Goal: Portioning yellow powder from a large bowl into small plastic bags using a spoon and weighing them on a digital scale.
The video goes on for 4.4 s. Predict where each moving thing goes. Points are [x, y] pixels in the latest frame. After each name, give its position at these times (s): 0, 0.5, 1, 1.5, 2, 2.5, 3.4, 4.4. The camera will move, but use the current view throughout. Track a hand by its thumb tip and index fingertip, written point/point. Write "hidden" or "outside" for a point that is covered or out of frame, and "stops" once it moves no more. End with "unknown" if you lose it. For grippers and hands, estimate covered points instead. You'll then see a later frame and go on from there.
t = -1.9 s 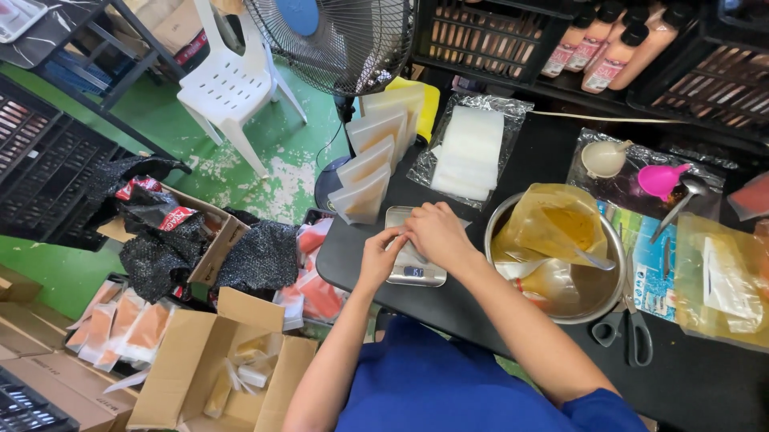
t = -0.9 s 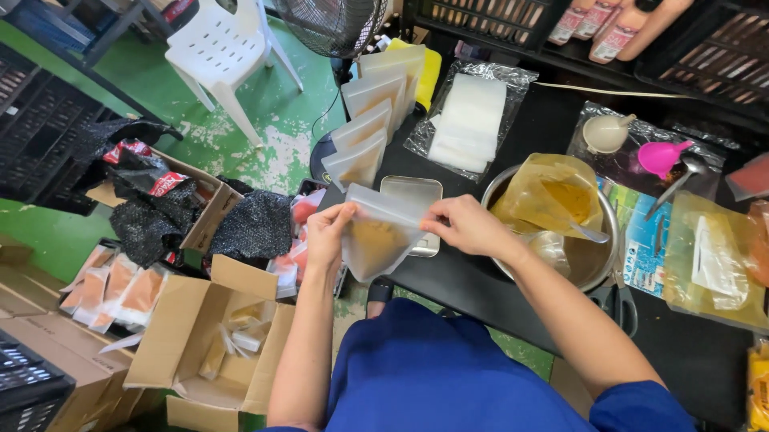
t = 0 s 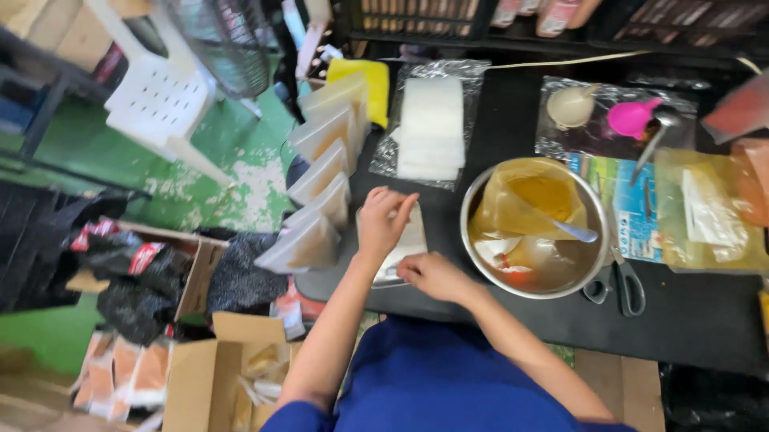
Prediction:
translucent plastic pouch: hidden [427, 131] [426, 137] [422, 152] [459, 198] [429, 225] [441, 231] [436, 246]
left hand: [417, 198]/[412, 206] [435, 156]/[431, 151] [423, 158]/[422, 158] [427, 167]/[435, 166] [466, 232]/[466, 228] [444, 252]/[449, 250] [426, 235]/[422, 239] [371, 258]/[382, 259]
right hand: [402, 273]/[401, 277] [455, 277]/[449, 278] [454, 263]/[448, 265] [474, 249]/[465, 245] [470, 221]/[453, 225] [443, 241]/[434, 251] [443, 239]/[439, 238] [483, 253]/[463, 216]

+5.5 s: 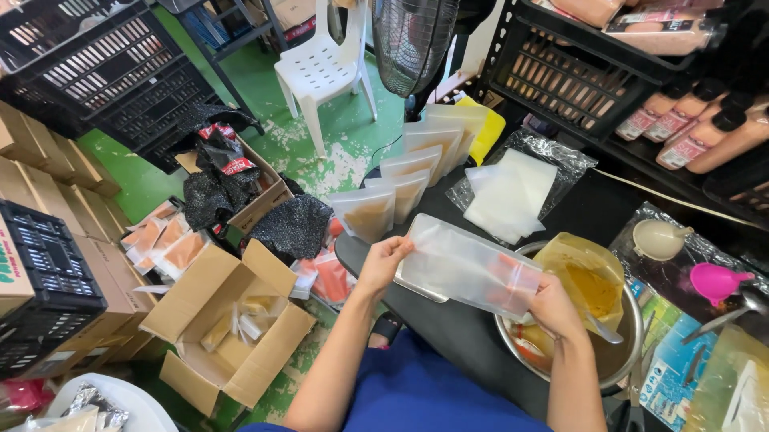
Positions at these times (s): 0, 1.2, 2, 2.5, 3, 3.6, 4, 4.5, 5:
translucent plastic pouch: [472, 266] [489, 286] [493, 264] [494, 269] [498, 290] [474, 284] [468, 282] [467, 282] [472, 275]
clear plastic funnel: [554, 336] [554, 336] [554, 336] [545, 336] [552, 291] [513, 259] [505, 255] [503, 255] [513, 249]
metal spoon: [597, 325] [597, 325] [597, 325] [597, 325] [597, 325] [592, 303] [598, 286] [582, 297] [615, 298]
left hand: [415, 243]/[418, 247] [479, 326]/[495, 250] [501, 277]/[508, 243] [506, 293]/[515, 237] [507, 321]/[526, 248] [494, 304]/[495, 230] [488, 303]/[484, 229] [486, 304]/[482, 229] [488, 298]/[482, 227]
right hand: [501, 291]/[504, 270] [503, 299]/[505, 289] [561, 339]/[567, 345] [546, 360]/[541, 360] [551, 331]/[549, 322] [590, 303]/[603, 299] [613, 294]/[607, 284] [629, 304]/[615, 299] [682, 330]/[677, 321]

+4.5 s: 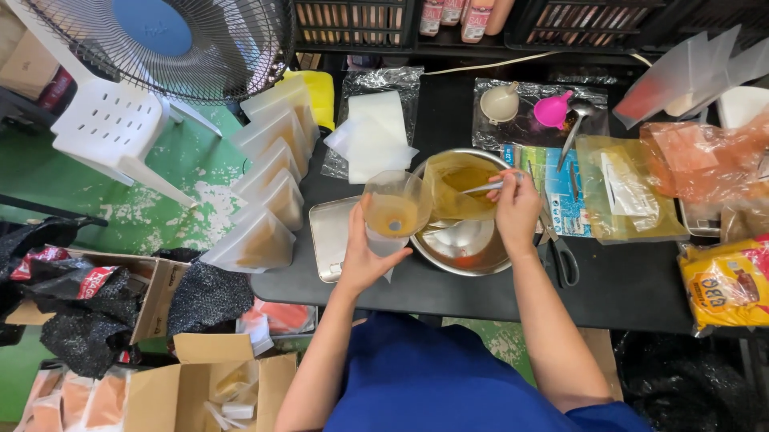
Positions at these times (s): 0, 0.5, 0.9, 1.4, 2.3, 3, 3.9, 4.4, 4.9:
translucent plastic pouch: [386, 245] [386, 235] [392, 239] [391, 241] [408, 238] [401, 243] [400, 243] [396, 241] [385, 238]
clear plastic funnel: [395, 205] [401, 194] [409, 201] [406, 203] [425, 202] [418, 208] [418, 208] [413, 205] [395, 200]
metal spoon: [479, 190] [502, 173] [518, 189] [497, 203] [486, 200] [479, 211] [453, 237] [451, 229] [514, 179]
left hand: [413, 251]/[367, 191] [411, 244]/[366, 188] [415, 252]/[376, 194] [414, 251]/[374, 196] [435, 240]/[393, 187] [424, 241]/[384, 195] [425, 240]/[384, 194] [420, 234]/[378, 192] [407, 230]/[364, 192]
right hand: [512, 174]/[501, 176] [557, 167]/[550, 163] [583, 187]/[576, 182] [553, 195]/[545, 191] [553, 200]/[538, 195] [535, 219]/[519, 219] [487, 258]/[473, 252] [481, 269]/[468, 259] [551, 180]/[538, 177]

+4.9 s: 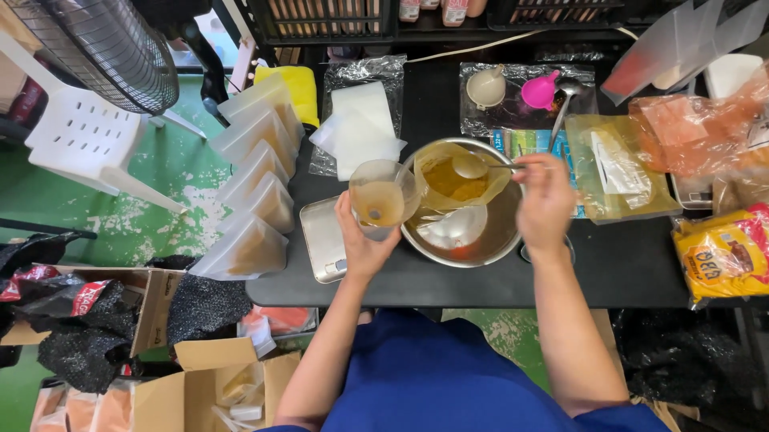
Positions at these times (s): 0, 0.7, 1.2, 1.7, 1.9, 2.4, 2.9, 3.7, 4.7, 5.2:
translucent plastic pouch: [376, 234] [365, 247] [370, 243] [381, 242] [381, 243] [384, 243] [397, 231] [386, 229] [379, 226] [378, 226]
clear plastic funnel: [383, 194] [374, 209] [382, 202] [396, 202] [397, 205] [402, 206] [413, 192] [400, 190] [395, 187] [393, 187]
metal spoon: [502, 166] [462, 181] [494, 186] [499, 170] [501, 162] [506, 171] [465, 188] [449, 195] [450, 188] [445, 195]
left hand: [397, 224]/[350, 189] [386, 239]/[338, 205] [394, 239]/[352, 197] [403, 245]/[367, 196] [404, 246]/[368, 197] [404, 250]/[370, 197] [417, 237]/[383, 183] [410, 230]/[368, 180] [406, 223]/[361, 178] [404, 222]/[360, 176]
right hand: [540, 165]/[526, 162] [495, 162]/[485, 165] [552, 178]/[543, 174] [555, 171]/[549, 164] [557, 164]/[550, 158] [573, 169]/[565, 162] [526, 172]/[511, 170] [507, 182]/[493, 184] [511, 182]/[496, 180] [495, 196]/[479, 198]

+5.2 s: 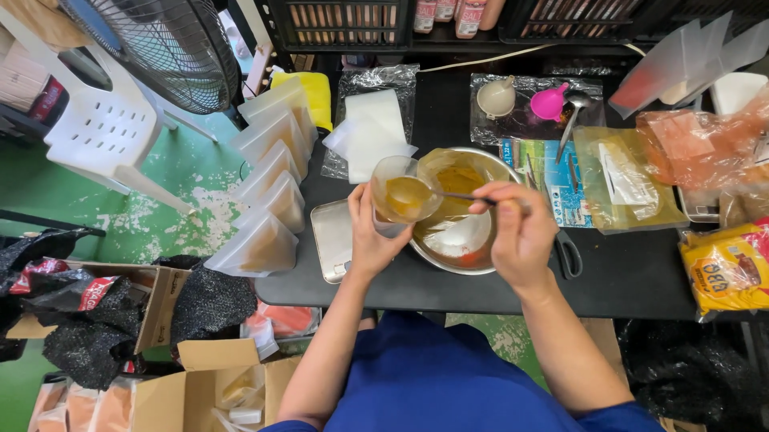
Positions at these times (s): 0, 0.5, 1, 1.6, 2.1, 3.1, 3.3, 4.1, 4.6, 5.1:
translucent plastic pouch: [389, 227] [392, 228] [376, 234] [374, 236] [380, 237] [402, 228] [403, 231] [372, 226] [343, 238] [340, 239]
clear plastic funnel: [405, 190] [409, 191] [385, 196] [381, 199] [388, 200] [418, 194] [420, 197] [381, 189] [352, 204] [348, 204]
metal spoon: [459, 196] [443, 216] [480, 192] [481, 195] [492, 180] [499, 178] [477, 188] [430, 193] [374, 215] [445, 184]
left hand: [415, 224]/[374, 177] [417, 226]/[377, 176] [399, 232]/[356, 187] [397, 235]/[354, 191] [404, 236]/[364, 189] [420, 234]/[392, 182] [424, 233]/[395, 180] [394, 223]/[353, 180] [373, 235]/[320, 184] [374, 234]/[307, 181]
right hand: [507, 197]/[492, 199] [478, 233]/[466, 228] [493, 187]/[487, 187] [508, 183]/[500, 183] [548, 180]/[541, 175] [571, 168]/[562, 165] [540, 181]/[525, 179] [477, 199]/[464, 197] [404, 242]/[395, 233] [512, 213]/[505, 212]

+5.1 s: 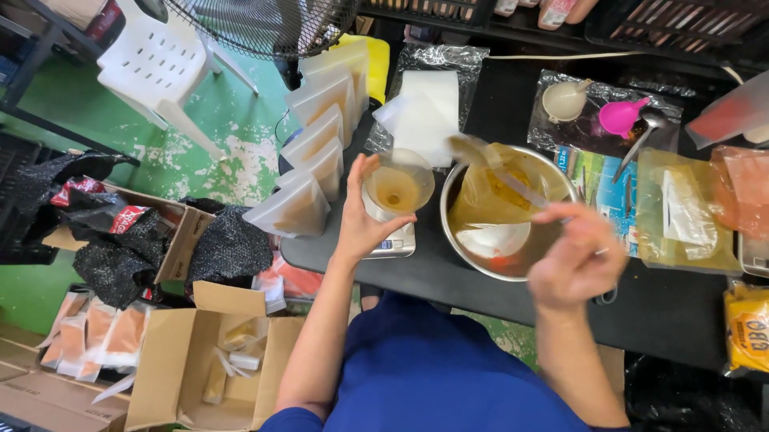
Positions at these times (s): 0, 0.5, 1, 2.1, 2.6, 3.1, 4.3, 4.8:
translucent plastic pouch: [382, 217] [383, 212] [395, 216] [429, 209] [395, 222] [392, 224] [395, 231] [396, 229]
clear plastic funnel: [398, 182] [386, 175] [414, 182] [453, 180] [404, 188] [399, 184] stops
metal spoon: [514, 184] [515, 189] [540, 189] [504, 192] [456, 193] [443, 198] [437, 209] [551, 186]
left hand: [417, 218]/[361, 151] [403, 211]/[363, 159] [419, 217]/[397, 172] [440, 218]/[421, 166] [424, 217]/[364, 156] [414, 220]/[377, 152] [414, 223]/[375, 152] [412, 222]/[371, 153]
right hand: [583, 229]/[574, 226] [525, 186]/[521, 185] [605, 193]/[596, 186] [568, 194]/[555, 192] [505, 195]/[492, 193] [482, 204]/[470, 202] [470, 234]/[455, 227] [590, 180]/[576, 176]

